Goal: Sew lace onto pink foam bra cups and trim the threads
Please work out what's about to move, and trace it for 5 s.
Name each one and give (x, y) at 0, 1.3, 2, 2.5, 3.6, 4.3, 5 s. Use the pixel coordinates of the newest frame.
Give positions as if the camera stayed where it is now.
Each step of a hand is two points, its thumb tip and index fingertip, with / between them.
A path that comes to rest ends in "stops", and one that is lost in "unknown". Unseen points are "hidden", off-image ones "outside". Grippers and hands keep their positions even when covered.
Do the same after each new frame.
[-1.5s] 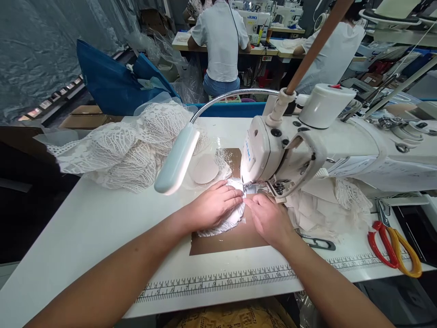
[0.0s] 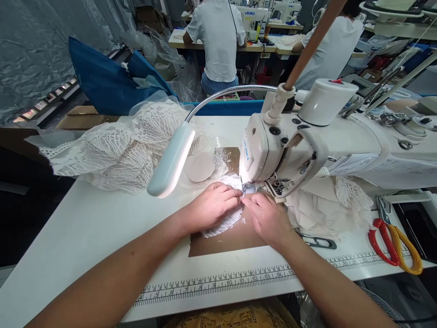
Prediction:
pink foam bra cup with white lace: (224, 206) (225, 196) (223, 192) stops
left hand: (231, 205)/(239, 206) (235, 198)/(238, 191) (233, 213)/(231, 209) (233, 206)/(225, 211) (237, 213)/(244, 202) (235, 211)/(242, 202) (234, 214)/(243, 209)
right hand: (255, 207)/(242, 200) (256, 204)/(243, 196) (257, 207)/(244, 201) (256, 210)/(241, 209) (257, 214)/(242, 211) (258, 213)/(244, 210) (260, 216)/(246, 216)

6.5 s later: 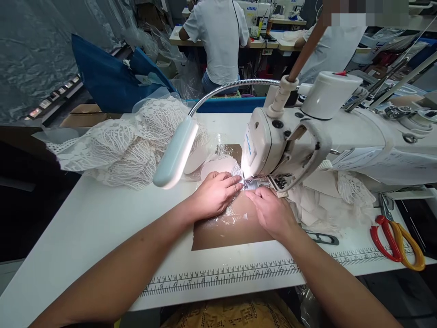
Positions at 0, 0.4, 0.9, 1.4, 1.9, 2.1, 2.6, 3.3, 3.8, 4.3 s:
pink foam bra cup with white lace: (221, 179) (220, 180) (228, 200) (226, 199) (223, 195) (223, 194) (220, 187) (217, 177) (226, 224) (226, 230)
left hand: (236, 194)/(243, 187) (238, 201)/(237, 183) (240, 218)/(236, 219) (243, 217)/(240, 215) (241, 209)/(246, 205) (239, 208)/(246, 202) (233, 197)/(243, 189) (235, 193)/(236, 179) (236, 246)/(245, 244) (227, 210)/(229, 187)
right hand: (260, 202)/(245, 193) (261, 201)/(248, 193) (263, 202)/(251, 195) (252, 215)/(253, 221) (253, 213)/(250, 218) (252, 213)/(248, 216) (251, 206)/(246, 204) (253, 207)/(247, 196) (316, 242)/(292, 226) (320, 250)/(309, 239)

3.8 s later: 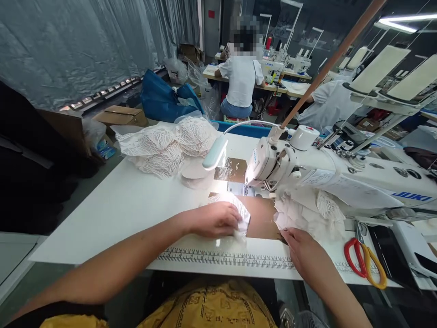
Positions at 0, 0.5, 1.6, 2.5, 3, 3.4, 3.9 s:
pink foam bra cup with white lace: (229, 213) (226, 221) (227, 223) (229, 226) stops
small black thread snips: hidden hidden (256, 207) (258, 209) (243, 207) stops
left hand: (233, 230)/(240, 231) (230, 204)/(233, 189) (235, 202)/(235, 204) (235, 205)/(234, 208) (237, 202)/(239, 209) stops
right hand: (297, 247)/(279, 233) (297, 248)/(291, 239) (246, 209)/(248, 215) (253, 208)/(251, 204) (245, 211)/(242, 200) stops

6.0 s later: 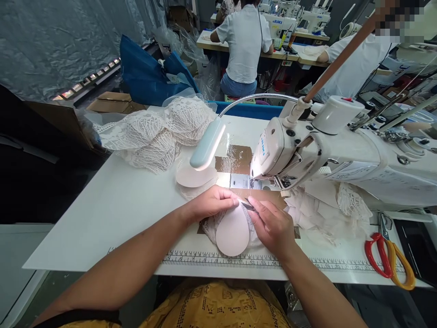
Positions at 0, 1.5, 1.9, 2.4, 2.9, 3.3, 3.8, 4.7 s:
small black thread snips: (249, 205) (248, 204) (248, 204) (261, 210) (264, 209) (254, 209) (253, 207) (255, 210)
left hand: (242, 203)/(247, 206) (241, 203)/(248, 206) (243, 206)/(244, 215) (239, 210)/(243, 204) (245, 208)/(242, 212) (244, 204)/(246, 207) (244, 204)/(245, 210) (247, 212)/(244, 219)
right hand: (252, 210)/(250, 198) (252, 209)/(249, 196) (252, 208)/(248, 197) (251, 210)/(248, 194) (255, 209)/(253, 193) (252, 210)/(250, 197) (253, 209)/(248, 196) (253, 211)/(250, 214)

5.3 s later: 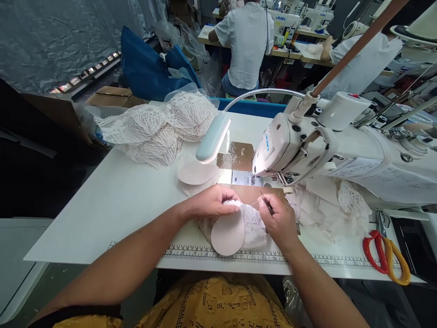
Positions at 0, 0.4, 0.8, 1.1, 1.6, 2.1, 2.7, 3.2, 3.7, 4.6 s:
small black thread snips: (267, 204) (261, 208) (270, 204) (250, 207) stops
right hand: (261, 202)/(257, 205) (252, 209)/(252, 204) (263, 203)/(262, 194) (252, 211)/(249, 196) stops

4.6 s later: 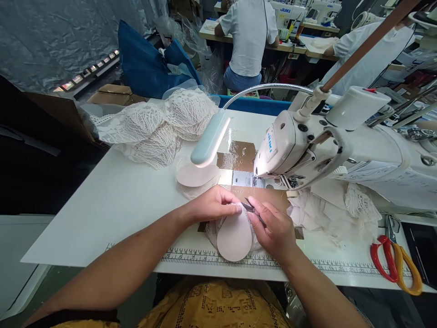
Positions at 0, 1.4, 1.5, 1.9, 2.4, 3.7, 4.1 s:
pink foam bra cup with white lace: (235, 235) (235, 236) (234, 235) (233, 233) (233, 226) (233, 226) (238, 222)
small black thread snips: (253, 210) (264, 215) (264, 211) (266, 209) (268, 207) (267, 198) hidden
left hand: (244, 210)/(244, 214) (243, 209)/(244, 212) (243, 209)/(244, 212) (242, 208)/(241, 211) (241, 196)/(238, 204) (237, 197)/(238, 186) (233, 204)/(243, 194)
right hand: (252, 213)/(250, 198) (259, 217)/(256, 200) (259, 213)/(255, 196) (256, 210)/(252, 196) (258, 208)/(260, 190) (260, 196)/(257, 189) (262, 207)/(254, 201)

